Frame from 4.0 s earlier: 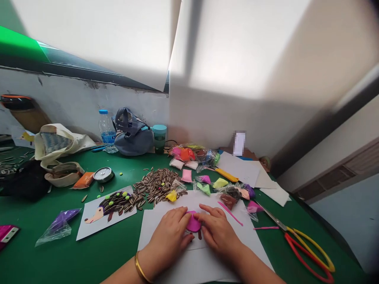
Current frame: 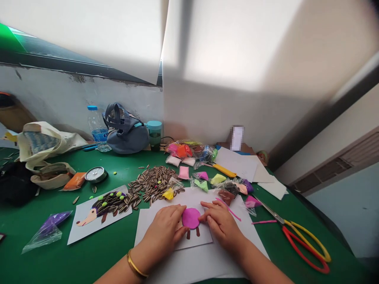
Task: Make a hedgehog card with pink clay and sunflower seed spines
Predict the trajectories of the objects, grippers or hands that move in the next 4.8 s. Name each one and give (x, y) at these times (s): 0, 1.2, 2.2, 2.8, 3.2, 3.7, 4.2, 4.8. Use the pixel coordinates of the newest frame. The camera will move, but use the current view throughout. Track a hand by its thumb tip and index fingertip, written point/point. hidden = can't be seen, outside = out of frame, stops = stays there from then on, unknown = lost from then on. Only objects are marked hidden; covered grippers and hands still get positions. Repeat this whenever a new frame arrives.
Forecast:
left hand: (185, 228)/(187, 209) (186, 228)/(187, 209) (183, 223)/(188, 209) (186, 244)/(188, 208) stops
right hand: (208, 218)/(201, 223) (209, 218)/(201, 223) (208, 224)/(199, 229) (206, 230)/(198, 236) (207, 234)/(194, 236) (204, 237)/(190, 236) (202, 238)/(189, 237) (200, 237)/(187, 234)

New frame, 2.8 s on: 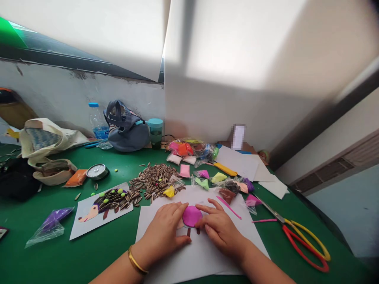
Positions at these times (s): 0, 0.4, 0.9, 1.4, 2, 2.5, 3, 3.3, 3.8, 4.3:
right hand: (207, 228)/(199, 233) (208, 232)/(195, 233) (204, 234)/(191, 233) (202, 235)/(190, 234) (200, 235)/(188, 231) (200, 236)/(188, 234) (199, 235)/(187, 231) (198, 235)/(187, 233) (196, 228)/(183, 224) (198, 223)/(186, 218)

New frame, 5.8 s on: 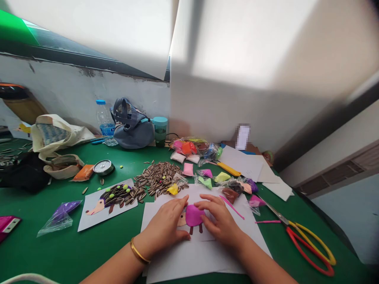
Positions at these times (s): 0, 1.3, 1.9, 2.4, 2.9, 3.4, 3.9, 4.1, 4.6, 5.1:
left hand: (186, 239)/(190, 196) (184, 240)/(191, 199) (186, 239)/(192, 201) (186, 237)/(192, 202) (185, 239)/(192, 203) (179, 238)/(187, 206) (177, 238)/(189, 218) (177, 237)/(189, 217) (179, 237)/(190, 217) (178, 237)/(189, 214)
right hand: (204, 217)/(197, 211) (199, 213)/(200, 191) (205, 207)/(200, 192) (205, 207)/(198, 193) (204, 217)/(195, 208) (201, 225)/(191, 218) (199, 222)/(191, 214) (198, 222)/(190, 213) (194, 222)/(187, 214) (196, 218)/(188, 210)

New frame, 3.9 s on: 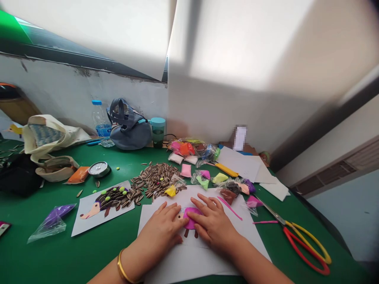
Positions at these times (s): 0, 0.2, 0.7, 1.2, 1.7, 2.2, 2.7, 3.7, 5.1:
left hand: (175, 241)/(187, 220) (175, 240)/(187, 220) (177, 240)/(188, 219) (176, 240)/(187, 216) (179, 239)/(187, 218) (178, 239)/(188, 218) (178, 240)/(188, 218) (177, 241)/(187, 219) (177, 236)/(185, 204)
right hand: (197, 224)/(189, 216) (196, 224)/(189, 215) (193, 224)/(185, 216) (194, 220)/(187, 212) (191, 219)/(184, 211) (192, 216)/(185, 208) (190, 219)/(182, 209) (194, 214)/(186, 208) (196, 220)/(187, 212)

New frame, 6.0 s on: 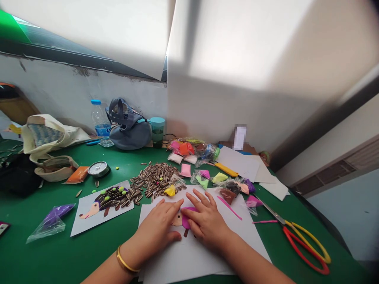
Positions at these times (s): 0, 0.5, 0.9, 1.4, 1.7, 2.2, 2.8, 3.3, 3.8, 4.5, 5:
right hand: (190, 220)/(182, 211) (189, 219)/(181, 209) (187, 219)/(179, 208) (187, 219)/(179, 209) (188, 220)/(179, 210) (193, 217)/(185, 210) (188, 223)/(179, 212) (190, 219)/(181, 207) (190, 218)/(181, 207) (193, 217)/(184, 210) (198, 216)/(187, 207)

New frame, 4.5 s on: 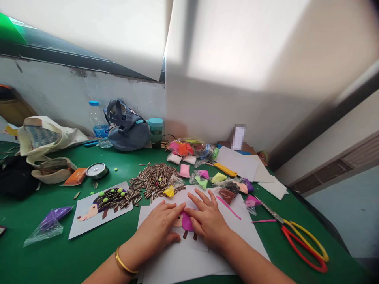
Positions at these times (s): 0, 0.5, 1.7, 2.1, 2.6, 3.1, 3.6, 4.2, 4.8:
white card with pink clay hedgehog: (187, 223) (187, 223) (188, 222) (188, 221) (188, 221) (188, 210) (187, 210) (189, 213) (191, 221)
left hand: (177, 236)/(186, 204) (179, 236)/(186, 204) (178, 241)/(182, 212) (178, 240)/(182, 212) (180, 234)/(185, 211) (166, 198)/(167, 188) (173, 200)/(174, 202) (173, 200)/(174, 197) (170, 206)/(173, 197)
right hand: (192, 218)/(184, 210) (197, 216)/(187, 207) (203, 204)/(194, 198) (202, 205)/(194, 199) (202, 204)/(194, 198) (210, 197)/(203, 192) (210, 195)/(206, 186) (209, 198)/(204, 188) (208, 203)/(200, 193)

